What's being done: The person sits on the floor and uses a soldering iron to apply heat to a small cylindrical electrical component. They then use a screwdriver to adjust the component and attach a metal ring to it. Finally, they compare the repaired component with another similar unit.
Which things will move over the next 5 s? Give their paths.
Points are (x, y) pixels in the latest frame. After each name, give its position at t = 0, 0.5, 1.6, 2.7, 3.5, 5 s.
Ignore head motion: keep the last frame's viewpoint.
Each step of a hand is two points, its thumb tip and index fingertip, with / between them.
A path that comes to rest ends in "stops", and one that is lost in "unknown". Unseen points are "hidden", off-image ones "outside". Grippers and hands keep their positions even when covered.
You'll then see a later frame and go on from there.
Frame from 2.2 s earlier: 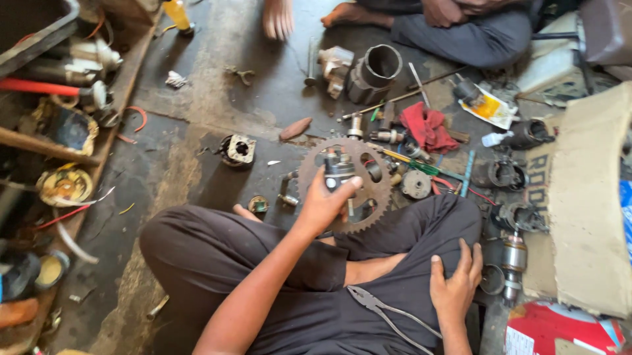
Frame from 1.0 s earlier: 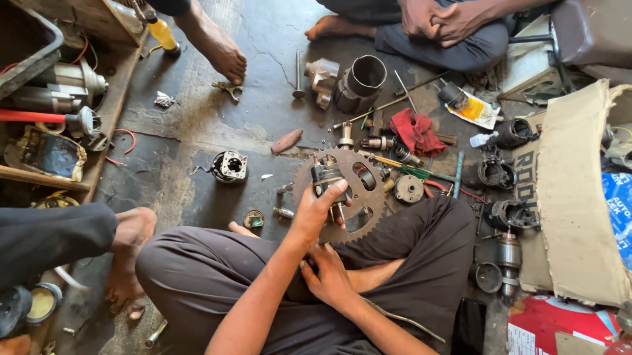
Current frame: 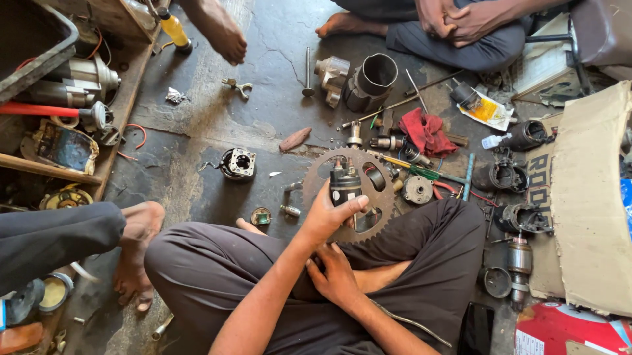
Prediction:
black cylindrical starter solenoid: (345, 186) (345, 185) (325, 179) (341, 218) (339, 221) (343, 187)
roll of black tape: hidden hidden (258, 93) (386, 227) (384, 231) (399, 219)
left hand: (363, 199)/(355, 185) (359, 199)/(351, 185) (330, 186)/(331, 164) (367, 231)/(357, 204) (365, 235)/(355, 206) (362, 204)/(345, 169)
right hand: (310, 262)/(310, 250) (310, 266)/(310, 254) (340, 192)/(353, 150) (373, 246)/(387, 234) (371, 249)/(384, 237) (390, 234)/(401, 227)

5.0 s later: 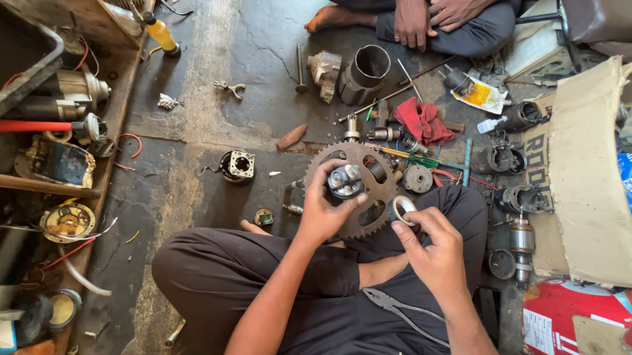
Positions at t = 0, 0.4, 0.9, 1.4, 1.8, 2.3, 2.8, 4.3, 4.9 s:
black cylindrical starter solenoid: (345, 182) (354, 190) (354, 191) (355, 184) (360, 183) stops
roll of black tape: (403, 210) (401, 212) (405, 215) (407, 217) (407, 219) (410, 222) (402, 224) (408, 230) (403, 232)
left hand: (365, 198)/(345, 164) (371, 207)/(355, 170) (367, 206)/(356, 171) (362, 207)/(349, 166) (373, 212)/(368, 195) (389, 230)/(385, 222) (377, 226)/(379, 221) (390, 231)/(389, 225) (386, 237)/(380, 233)
right hand: (395, 226)/(406, 218) (395, 228)/(404, 220) (399, 231)/(408, 223) (405, 232)/(411, 225) (401, 235)/(409, 225) (396, 240)/(410, 228) (395, 243)/(404, 230) (398, 248)/(407, 235) (397, 251)/(405, 237)

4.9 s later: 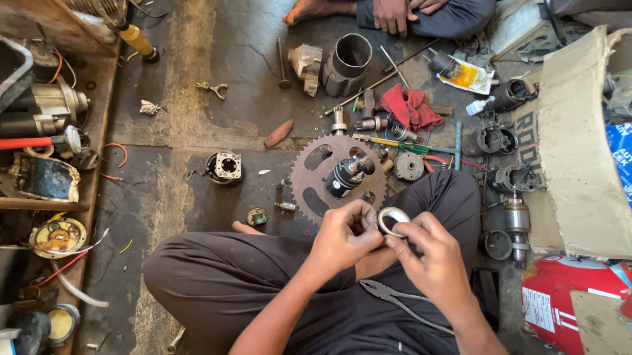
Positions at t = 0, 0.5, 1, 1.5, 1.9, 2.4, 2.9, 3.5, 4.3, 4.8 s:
black cylindrical starter solenoid: (346, 177) (346, 177) (346, 177) (346, 176) (329, 175) (336, 203) (346, 203) (355, 194) (358, 196) (364, 216)
roll of black tape: (394, 222) (399, 216) (384, 229) (410, 210) (404, 200) (383, 196) (377, 198) (383, 198) (375, 201) (380, 207)
left hand: (377, 228)/(371, 224) (381, 224)/(378, 215) (366, 225)/(370, 229) (349, 199)/(333, 156) (326, 181)/(345, 163) (315, 184)/(357, 175) (328, 191)/(354, 175) (338, 201)/(348, 172) (361, 206)/(342, 190) (377, 234)/(359, 196)
right hand: (389, 241)/(396, 226) (392, 234)/(400, 223) (396, 237)/(389, 239) (423, 222)/(411, 224) (418, 213)/(407, 212) (381, 207)/(386, 201) (374, 211)/(380, 206) (389, 200)/(384, 203) (392, 208)/(383, 211) (388, 216)/(381, 205)

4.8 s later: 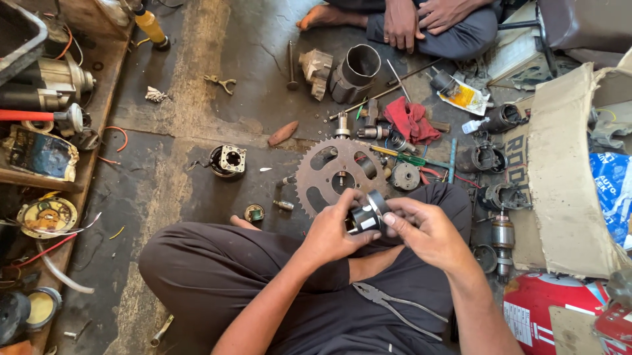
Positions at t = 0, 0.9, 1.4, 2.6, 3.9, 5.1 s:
black cylindrical starter solenoid: (365, 218) (371, 233) (360, 205) (355, 201) (365, 216) (353, 193)
roll of black tape: (380, 211) (377, 201) (383, 204) (377, 207) (369, 193) (365, 215)
left hand: (376, 237)/(361, 199) (374, 255)/(367, 218) (347, 202)/(359, 192) (363, 205)/(353, 191) (364, 232)/(359, 208) (349, 192)/(345, 189)
right hand: (387, 220)/(380, 210) (382, 214)/(377, 203) (375, 213)/(370, 201) (386, 221)/(379, 212) (409, 181)/(369, 188) (374, 230)/(366, 222)

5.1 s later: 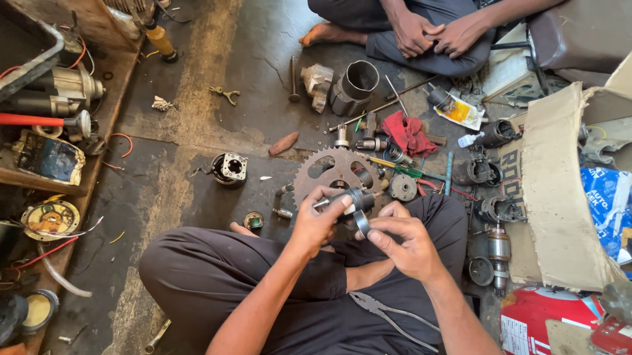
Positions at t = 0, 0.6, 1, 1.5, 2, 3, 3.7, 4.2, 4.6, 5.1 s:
black cylindrical starter solenoid: (351, 202) (359, 214) (360, 225) (355, 218) (342, 195) (356, 215) (360, 223) (341, 198) (346, 201) (353, 215)
roll of black tape: (362, 223) (367, 203) (364, 197) (356, 200) (360, 218) (369, 201) (364, 200) (363, 218) (365, 221) (367, 200)
left hand: (347, 201)/(343, 198) (362, 223)/(354, 212) (363, 233)/(354, 219) (354, 229)/(347, 205) (330, 198)/(337, 178) (364, 232)/(357, 212) (360, 236)/(354, 210) (330, 198)/(341, 180) (342, 201)/(340, 192) (357, 222)/(352, 209)
right hand: (371, 238)/(363, 230) (399, 195)/(364, 198) (411, 182)/(362, 195) (397, 191)/(359, 201) (365, 234)/(357, 225) (409, 194)/(362, 201) (405, 199)/(361, 201) (367, 230)/(365, 223) (374, 233)/(363, 227) (434, 210)/(364, 194)

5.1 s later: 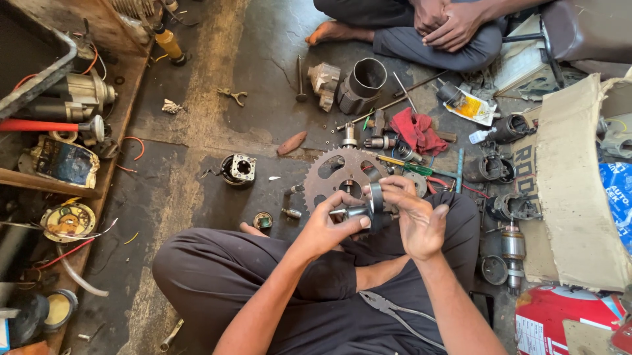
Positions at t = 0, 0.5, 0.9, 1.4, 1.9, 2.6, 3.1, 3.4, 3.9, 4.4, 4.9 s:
black cylindrical starter solenoid: (362, 214) (368, 223) (361, 213) (349, 197) (360, 211) (366, 224) (347, 201) (342, 190) (354, 202) (373, 224) (368, 193)
roll of black tape: (376, 199) (370, 196) (368, 208) (365, 224) (377, 206) (366, 196) (360, 220) (359, 211) (377, 223) (401, 235) (398, 210)
left hand: (366, 222)/(361, 209) (367, 232)/(361, 215) (352, 214)/(355, 193) (342, 197)/(343, 185) (367, 218)/(360, 207) (365, 231)/(358, 215) (333, 199)/(341, 182) (330, 190)/(339, 174) (351, 215)/(349, 184) (376, 247)/(381, 206) (385, 211)/(378, 185)
right hand: (445, 209)/(373, 194) (427, 198)/(366, 193) (398, 211)/(379, 198) (369, 244)/(362, 234) (450, 211)/(381, 205) (420, 197)/(359, 198) (361, 218)/(358, 209) (360, 223)/(355, 216) (380, 238)/(382, 233) (387, 241)/(397, 237) (383, 210)/(395, 215)

